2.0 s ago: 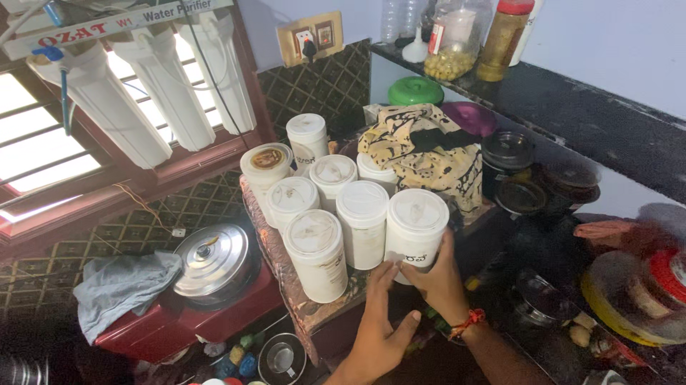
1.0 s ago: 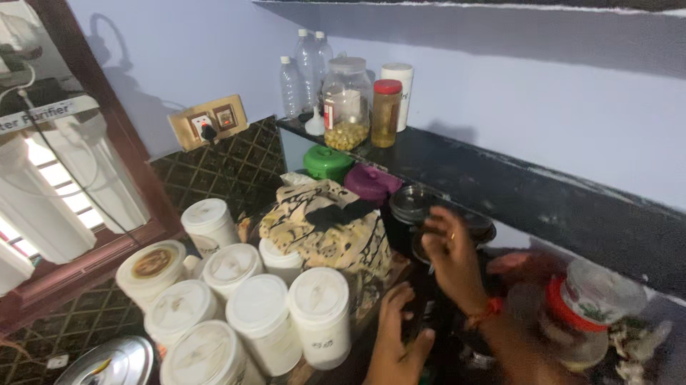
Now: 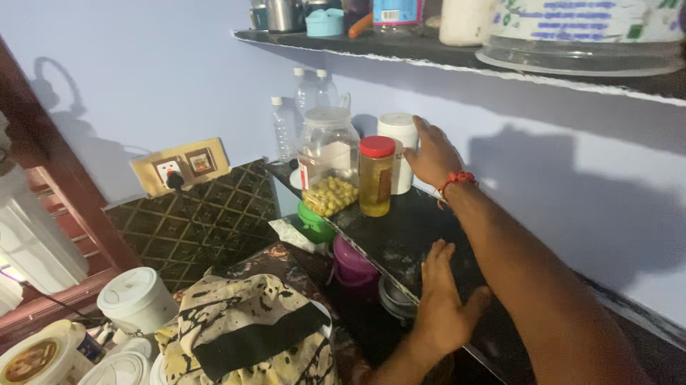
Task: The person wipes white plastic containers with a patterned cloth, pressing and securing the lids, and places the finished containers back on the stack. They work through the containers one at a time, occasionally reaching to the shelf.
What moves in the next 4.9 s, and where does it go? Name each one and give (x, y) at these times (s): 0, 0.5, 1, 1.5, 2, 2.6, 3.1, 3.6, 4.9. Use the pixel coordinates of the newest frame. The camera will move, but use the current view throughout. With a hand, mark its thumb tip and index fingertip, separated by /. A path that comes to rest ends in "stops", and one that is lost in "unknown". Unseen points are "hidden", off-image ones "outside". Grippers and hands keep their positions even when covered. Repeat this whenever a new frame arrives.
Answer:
white plastic container with long black label: (398, 152) (400, 149) (437, 164) (496, 305) outside outside outside outside outside
beige and black patterned cloth: (252, 334) (252, 334) (252, 334) (252, 334) (252, 334) (252, 334) (252, 334) (252, 334) outside
left hand: (483, 293)/(447, 246) (491, 302)/(454, 247) (473, 297)/(442, 249) outside/(402, 354) outside outside outside outside outside
right hand: (407, 151)/(418, 117) (389, 138)/(416, 115) (429, 144)/(463, 110) (516, 271)/(554, 213) outside outside outside outside outside

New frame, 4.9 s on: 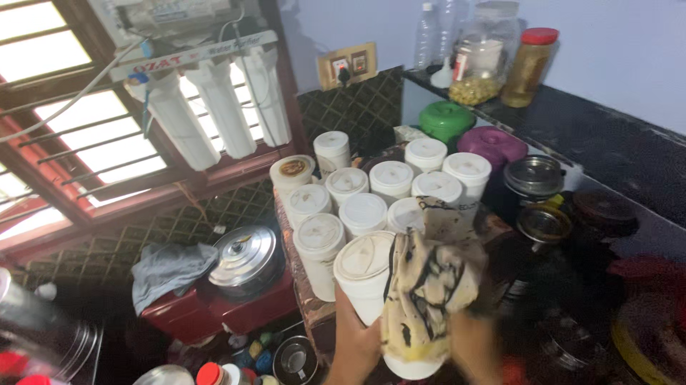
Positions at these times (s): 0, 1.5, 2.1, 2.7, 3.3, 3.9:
white plastic container with long black label: (375, 294) (352, 300) (367, 326) (369, 321) (398, 333) outside
beige and black patterned cloth: (431, 287) (662, 332) (407, 334) (411, 317) (436, 357) (468, 379)
left hand: (390, 309)/(352, 260) (315, 302)/(332, 258) (354, 326)/(344, 273) (357, 330)/(340, 274) (419, 370)/(384, 288) outside/(417, 353)
right hand: (448, 253)/(443, 231) (547, 320)/(563, 304) (414, 343)/(405, 310) (414, 346)/(409, 298) (438, 340)/(431, 304) (474, 345)/(477, 347)

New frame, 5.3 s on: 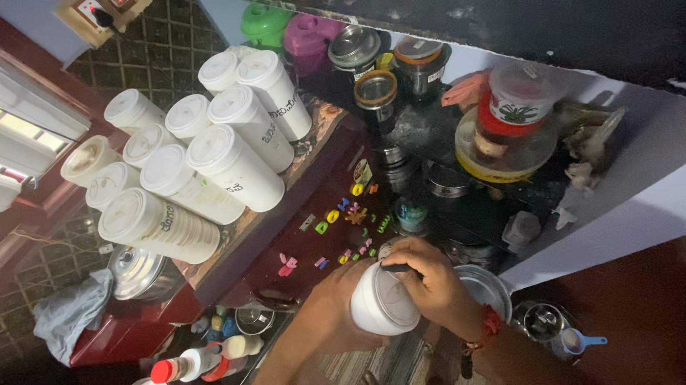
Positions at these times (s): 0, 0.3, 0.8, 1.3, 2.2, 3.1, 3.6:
white plastic container with long black label: (381, 301) (366, 301) (312, 324) (277, 348) (278, 318) (300, 285) (283, 305)
beige and black patterned cloth: (394, 262) (378, 270) (319, 289) (293, 294) (293, 308) (327, 272) (342, 255)
left hand: (381, 346)/(373, 262) (366, 345)/(361, 263) (320, 367)/(314, 283) outside/(294, 302) (301, 356)/(276, 278) (325, 324)/(267, 279) (303, 343)/(263, 279)
right hand: (399, 272)/(387, 260) (391, 279)/(370, 266) (333, 294)/(313, 287) (316, 297)/(293, 299) (307, 311)/(284, 310) (350, 247)/(339, 246) (335, 246)/(332, 240)

